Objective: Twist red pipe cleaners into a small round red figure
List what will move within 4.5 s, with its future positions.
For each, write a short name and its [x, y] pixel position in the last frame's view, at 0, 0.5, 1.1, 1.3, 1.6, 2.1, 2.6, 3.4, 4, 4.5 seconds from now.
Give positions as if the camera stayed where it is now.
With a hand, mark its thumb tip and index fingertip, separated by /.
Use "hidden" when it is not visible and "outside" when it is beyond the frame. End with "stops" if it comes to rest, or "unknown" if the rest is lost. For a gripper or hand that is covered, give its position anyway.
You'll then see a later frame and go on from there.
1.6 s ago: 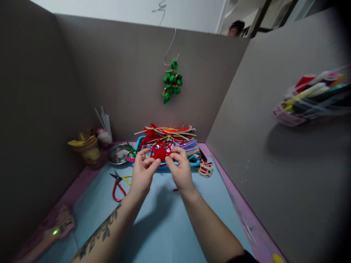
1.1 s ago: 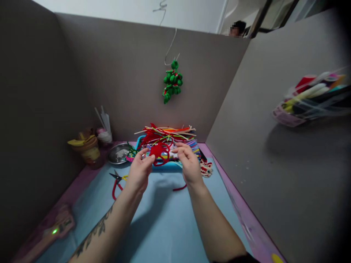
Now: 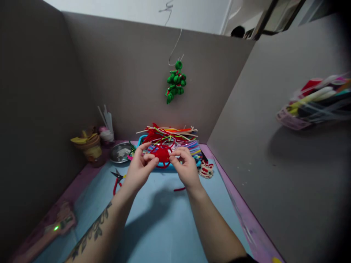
right hand: [170, 156]/[170, 156] [169, 158]/[168, 160] [170, 157]/[169, 161] [169, 158]/[166, 159] [167, 159]/[166, 158] [171, 156]/[169, 163] [172, 160]/[169, 158] [171, 159]/[169, 163] [168, 158]/[166, 160] [162, 163]/[161, 163]

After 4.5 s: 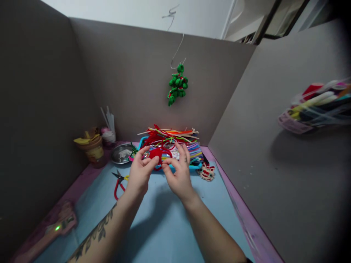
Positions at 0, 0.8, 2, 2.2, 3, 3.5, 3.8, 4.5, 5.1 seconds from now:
round red pipe cleaner figure: [159, 156] [156, 158] [166, 163] [168, 165] [167, 164] [163, 167] [161, 170] [167, 159] [168, 158]
left hand: [160, 157]/[151, 148] [156, 156]/[147, 147] [166, 168]/[157, 147] [165, 171]/[157, 145] [158, 157]/[161, 153] [155, 154]/[156, 153] [157, 156]/[159, 157] unknown
right hand: [164, 165]/[162, 165] [157, 171]/[158, 169] [177, 153]/[172, 149] [175, 157]/[174, 151] [180, 149]/[173, 149] [170, 161]/[169, 155] [169, 157]/[163, 158] [175, 153]/[177, 152] [171, 159]/[173, 149]

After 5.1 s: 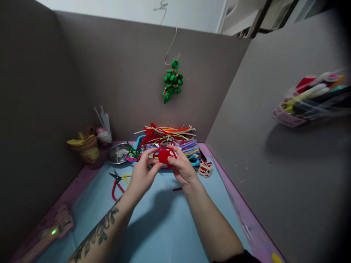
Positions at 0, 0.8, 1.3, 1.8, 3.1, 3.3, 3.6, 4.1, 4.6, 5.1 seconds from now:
round red pipe cleaner figure: [164, 156] [166, 158] [165, 158] [165, 159] [157, 158] [158, 158] [161, 162] [157, 156] [129, 144] [118, 141]
left hand: [163, 163]/[158, 150] [164, 166]/[160, 149] [164, 165]/[157, 148] [158, 160]/[149, 145] [155, 156]/[148, 148] [158, 158]/[149, 147] [160, 164]/[155, 151] [157, 157]/[150, 146] [127, 145]/[119, 141] [115, 144]/[108, 141]
right hand: [168, 158]/[170, 147] [170, 156]/[172, 147] [170, 157]/[171, 147] [170, 160]/[171, 147] [163, 158]/[167, 150] [164, 159]/[166, 150] [168, 155]/[168, 150] [166, 155]/[166, 152] [236, 145]/[237, 148] [186, 141]/[186, 141]

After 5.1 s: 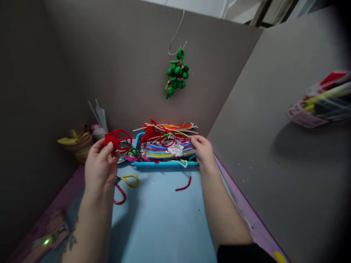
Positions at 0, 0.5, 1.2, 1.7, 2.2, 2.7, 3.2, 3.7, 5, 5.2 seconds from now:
round red pipe cleaner figure: [117, 141] [112, 142] [106, 144] [106, 144] [110, 144] [112, 144] [148, 150] [167, 158] [164, 157] [163, 156]
long red pipe cleaner: hidden hidden hidden [158, 128] [168, 121] [173, 91] [175, 151] [206, 167] [207, 177] [207, 178]
left hand: [114, 144]/[106, 141] [107, 144]/[100, 140] [99, 146]/[93, 144] [98, 146]/[93, 144] [102, 146]/[98, 142] [105, 146]/[99, 142] [144, 151]/[141, 145] [162, 160]/[162, 152] [159, 157]/[153, 145] [160, 159]/[155, 147]
right hand: [190, 139]/[189, 139] [165, 149]/[169, 149] [153, 123]/[154, 122] [157, 128]/[158, 127] [165, 115]/[165, 116] [172, 86]/[169, 88] [174, 147]/[168, 152] [182, 157]/[177, 157] [174, 165]/[169, 168] [175, 165]/[169, 166]

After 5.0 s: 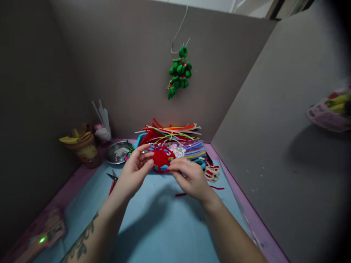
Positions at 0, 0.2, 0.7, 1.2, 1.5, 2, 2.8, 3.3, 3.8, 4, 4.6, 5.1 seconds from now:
round red pipe cleaner figure: [162, 159] [161, 159] [160, 160] [162, 162] [159, 163] [162, 165] [167, 157] [164, 154] [164, 158] [165, 159] [164, 159] [159, 175]
long red pipe cleaner: [207, 184] [208, 185] [209, 189] [211, 187] [214, 189] hidden hidden hidden hidden [219, 188] [195, 195] [173, 190]
left hand: [156, 160]/[151, 146] [157, 161]/[153, 148] [159, 162]/[152, 146] [160, 162]/[154, 149] [156, 160]/[154, 149] [153, 162]/[155, 149] [167, 165]/[162, 152] [162, 164]/[156, 151] [159, 161]/[154, 147] [158, 160]/[153, 146] [149, 159]/[144, 146] [154, 161]/[148, 147]
right hand: [172, 169]/[167, 172] [173, 169]/[166, 170] [172, 167]/[166, 166] [172, 168]/[166, 167] [178, 166]/[172, 169] [177, 164]/[173, 168] [175, 166]/[171, 165] [178, 165]/[172, 166] [179, 166]/[176, 169] [181, 167]/[177, 170] [182, 167]/[182, 172] [176, 184]/[175, 191]

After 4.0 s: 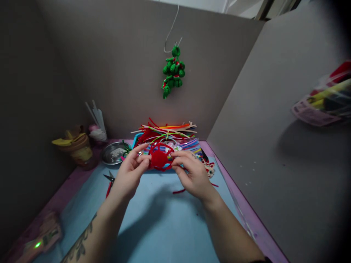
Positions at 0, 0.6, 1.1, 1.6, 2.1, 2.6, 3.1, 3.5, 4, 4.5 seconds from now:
round red pipe cleaner figure: [161, 158] [159, 158] [154, 174] [154, 170] [166, 156] [154, 155] [157, 164] [161, 154] [157, 155] [159, 159]
long red pipe cleaner: [212, 183] [190, 192] [168, 187] [183, 197] [174, 194] [175, 199] [192, 199] [173, 198] [188, 201] hidden
left hand: [153, 159]/[148, 145] [145, 158]/[139, 146] [149, 160]/[143, 147] [144, 155]/[141, 147] [161, 163]/[155, 159] [152, 157]/[143, 149] [153, 163]/[150, 152] [154, 159]/[147, 152] [154, 158]/[147, 149] [157, 162]/[150, 151]
right hand: [176, 165]/[172, 168] [177, 165]/[177, 170] [171, 182]/[170, 189] [166, 172]/[166, 178] [180, 152]/[181, 152] [167, 164]/[169, 165] [165, 173]/[164, 177] [166, 166]/[163, 170] [175, 163]/[171, 165] [171, 165]/[166, 166]

